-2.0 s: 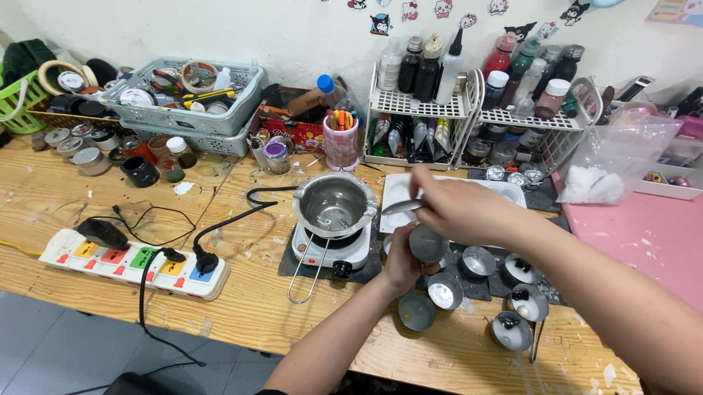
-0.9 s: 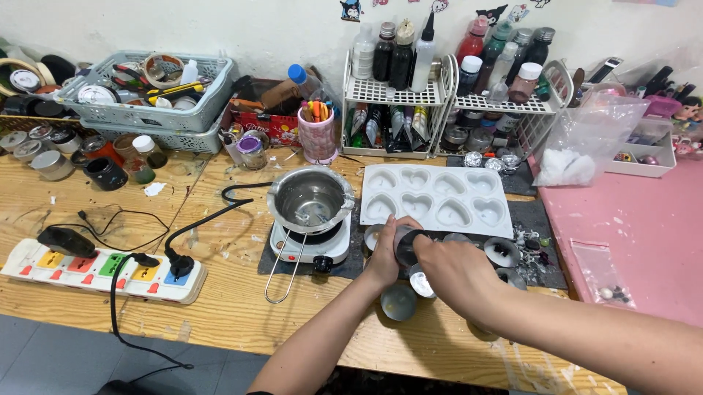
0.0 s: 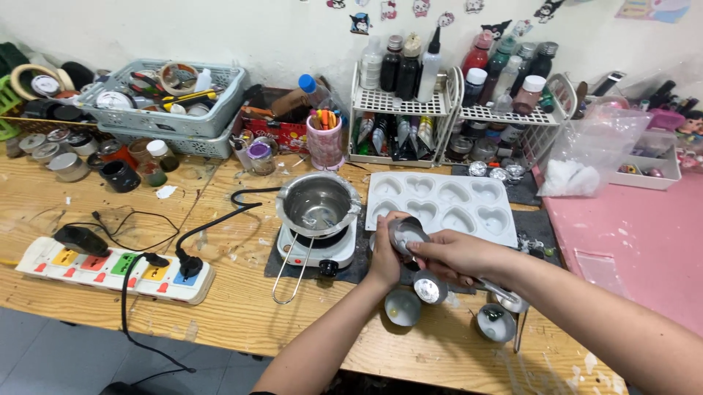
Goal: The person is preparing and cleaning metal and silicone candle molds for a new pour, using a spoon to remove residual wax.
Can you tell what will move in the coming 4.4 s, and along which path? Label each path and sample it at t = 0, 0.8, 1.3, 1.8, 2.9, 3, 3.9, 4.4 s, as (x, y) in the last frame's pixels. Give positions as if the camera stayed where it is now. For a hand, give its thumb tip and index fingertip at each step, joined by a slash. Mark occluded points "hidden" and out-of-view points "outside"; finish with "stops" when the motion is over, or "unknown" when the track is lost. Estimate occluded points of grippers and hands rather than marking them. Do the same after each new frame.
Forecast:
small metal candle mold cup: (404, 241) (409, 245) (413, 249) (411, 243) (410, 242) (413, 245) (417, 256) (416, 253)
metal spoon: (415, 240) (336, 189) (335, 186) (375, 192) (424, 252) (421, 244) stops
left hand: (377, 217)/(410, 223) (386, 219)/(411, 234) (394, 222)/(413, 238) (390, 217)/(419, 230) (386, 226)/(414, 224) (387, 228)/(414, 226) (409, 227)/(427, 246) (404, 225)/(422, 245)
right hand: (413, 244)/(428, 267) (319, 205)/(365, 196) (322, 212)/(363, 186) (387, 196)/(398, 191) (465, 263)/(457, 251) (454, 260)/(451, 251) (444, 271)/(440, 261) (431, 265)/(432, 262)

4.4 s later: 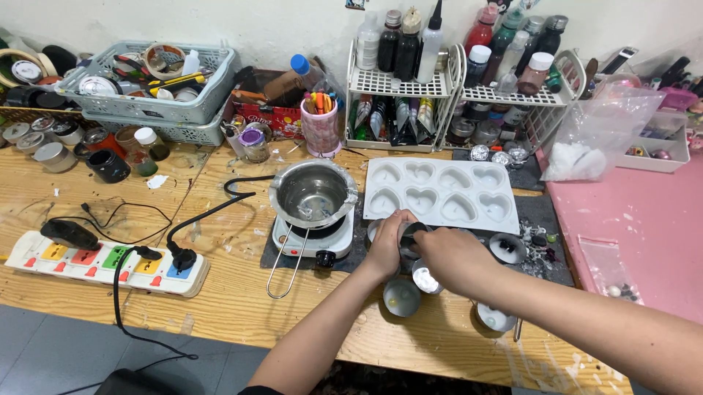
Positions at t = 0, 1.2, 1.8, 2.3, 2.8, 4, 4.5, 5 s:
small metal candle mold cup: (410, 240) (401, 224) (406, 231) (413, 229) (410, 240) (412, 247) (414, 244) (398, 233)
metal spoon: (415, 234) (372, 169) (415, 238) (422, 227) (415, 237) (413, 248) (415, 247) (408, 229)
left hand: (397, 211)/(416, 232) (380, 205)/(414, 208) (381, 208)/(409, 212) (395, 209)/(424, 212) (390, 210)/(418, 224) (398, 218)/(416, 236) (401, 216)/(418, 239) (384, 209)/(408, 229)
right hand: (425, 252)/(426, 249) (383, 175)/(394, 169) (446, 247)/(448, 239) (450, 244)/(450, 235) (440, 256)/(438, 250) (438, 265)/(432, 260) (430, 261)/(432, 262) (406, 236)/(421, 254)

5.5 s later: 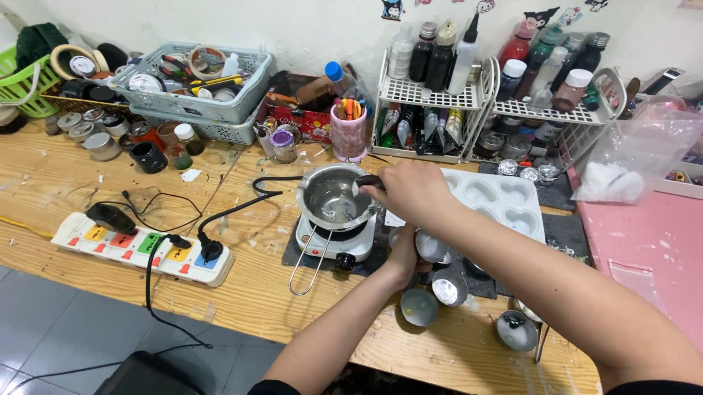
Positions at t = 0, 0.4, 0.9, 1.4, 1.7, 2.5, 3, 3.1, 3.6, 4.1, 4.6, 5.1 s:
small metal candle mold cup: (431, 246) (433, 247) (432, 241) (440, 241) (434, 240) (435, 241) (436, 251) (436, 252) (437, 256) (435, 262) (427, 243) (427, 243)
metal spoon: (371, 182) (366, 181) (395, 179) (452, 228) (443, 240) (445, 241) (443, 248) (443, 248) (440, 254) (435, 260) (436, 244) (371, 182)
left hand: (414, 216)/(430, 238) (419, 220)/(431, 238) (419, 216)/(441, 231) (423, 222)/(446, 222) (418, 219)/(442, 223) (412, 219)/(441, 223) (417, 229)/(440, 237) (417, 229)/(441, 240) (428, 227)/(443, 245) (437, 237)/(443, 260) (404, 221)/(427, 231) (407, 218)/(423, 230)
right hand: (363, 192)/(393, 189) (354, 192)/(395, 186) (399, 184)/(419, 167) (489, 246)/(483, 235) (481, 253)/(472, 237) (476, 259)/(476, 253) (465, 268)/(463, 264) (460, 269)/(458, 267) (462, 274)/(459, 268) (457, 273)/(457, 274) (429, 252)/(450, 274) (367, 191)/(395, 188)

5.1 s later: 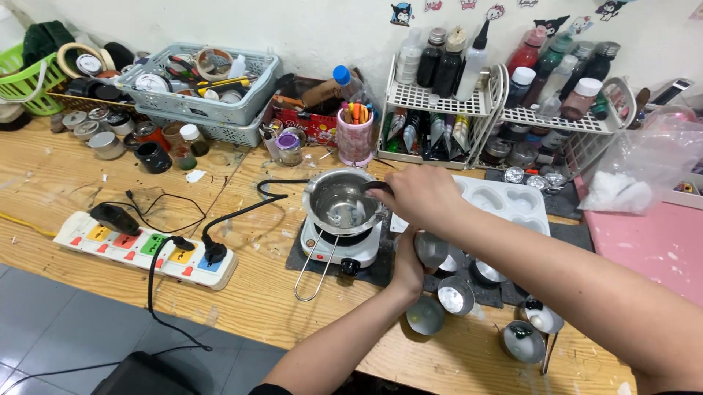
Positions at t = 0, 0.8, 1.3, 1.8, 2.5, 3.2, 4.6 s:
small metal candle mold cup: (431, 249) (443, 253) (440, 254) (450, 245) (437, 255) (438, 254) (440, 270)
metal spoon: (376, 187) (456, 240) (458, 257) (459, 251) (442, 252) (442, 254) (441, 272)
left hand: (411, 223)/(427, 236) (423, 224)/(447, 238) (422, 224)/(448, 240) (427, 229)/(455, 223) (417, 229)/(443, 237) (421, 225)/(445, 244) (442, 246)/(451, 266)
right hand: (372, 195)/(399, 193) (491, 258)/(493, 255) (481, 266)/(488, 260) (499, 267)/(497, 262) (470, 274)/(468, 268) (450, 269)/(454, 275) (469, 289)/(465, 288)

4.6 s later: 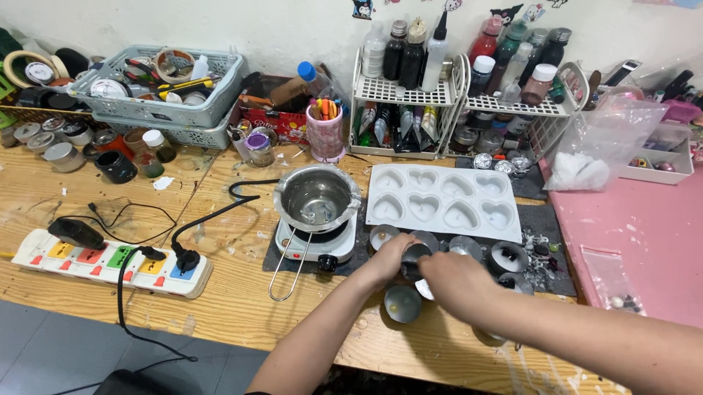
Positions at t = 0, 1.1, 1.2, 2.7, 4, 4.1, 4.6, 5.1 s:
small metal candle mold cup: (413, 261) (411, 236) (411, 235) (409, 247) (420, 280) (419, 282) (413, 249) (411, 244)
metal spoon: (413, 263) (353, 180) (365, 179) (415, 246) (420, 275) (419, 276) (420, 251) (345, 195)
left hand: (414, 237)/(423, 256) (391, 216)/(408, 226) (387, 217)/(409, 218) (383, 225)/(414, 234) (429, 253)/(430, 281) (429, 256)/(433, 278) (401, 219)/(423, 243) (388, 215)/(408, 238)
right hand: (440, 277)/(437, 277) (362, 186)/(379, 185) (377, 185)/(388, 183) (442, 265)/(439, 259) (450, 287)/(445, 284) (448, 287)/(446, 286) (419, 266)/(442, 284) (349, 197)/(370, 200)

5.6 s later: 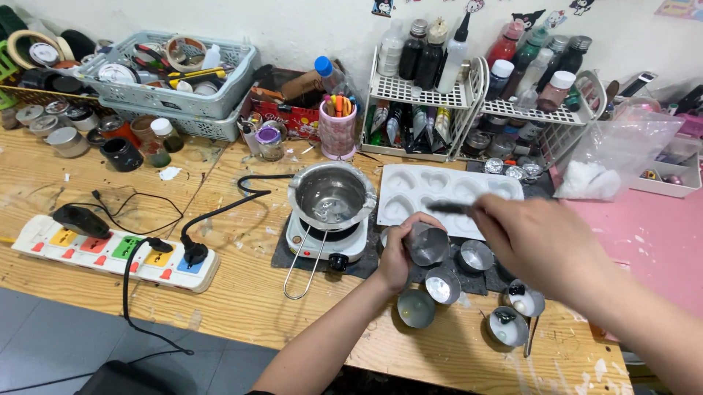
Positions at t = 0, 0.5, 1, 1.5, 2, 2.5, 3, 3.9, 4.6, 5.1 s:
small metal candle mold cup: (426, 245) (426, 244) (416, 245) (424, 244) (428, 249) (431, 254) (424, 244) (431, 252) (434, 253) (437, 258)
metal spoon: (453, 207) (446, 236) (430, 238) (440, 240) (449, 243) (450, 255) (434, 260) (448, 247) (446, 250) (456, 272)
left hand: (406, 223)/(436, 229) (407, 237)/(435, 227) (395, 231)/(422, 230) (403, 226)/(428, 231) (409, 223)/(437, 237) (409, 229)/(434, 238) (399, 224)/(421, 224) (411, 226)/(441, 242) (413, 227)/(443, 244) (416, 232)/(444, 247)
right hand: (471, 220)/(481, 215) (478, 257)/(478, 256) (449, 252)/(451, 252) (443, 243)/(455, 257) (459, 251)/(476, 264) (468, 265)/(475, 265) (450, 275)/(458, 272) (446, 261)/(441, 244) (441, 263)/(434, 248) (446, 272)/(443, 257)

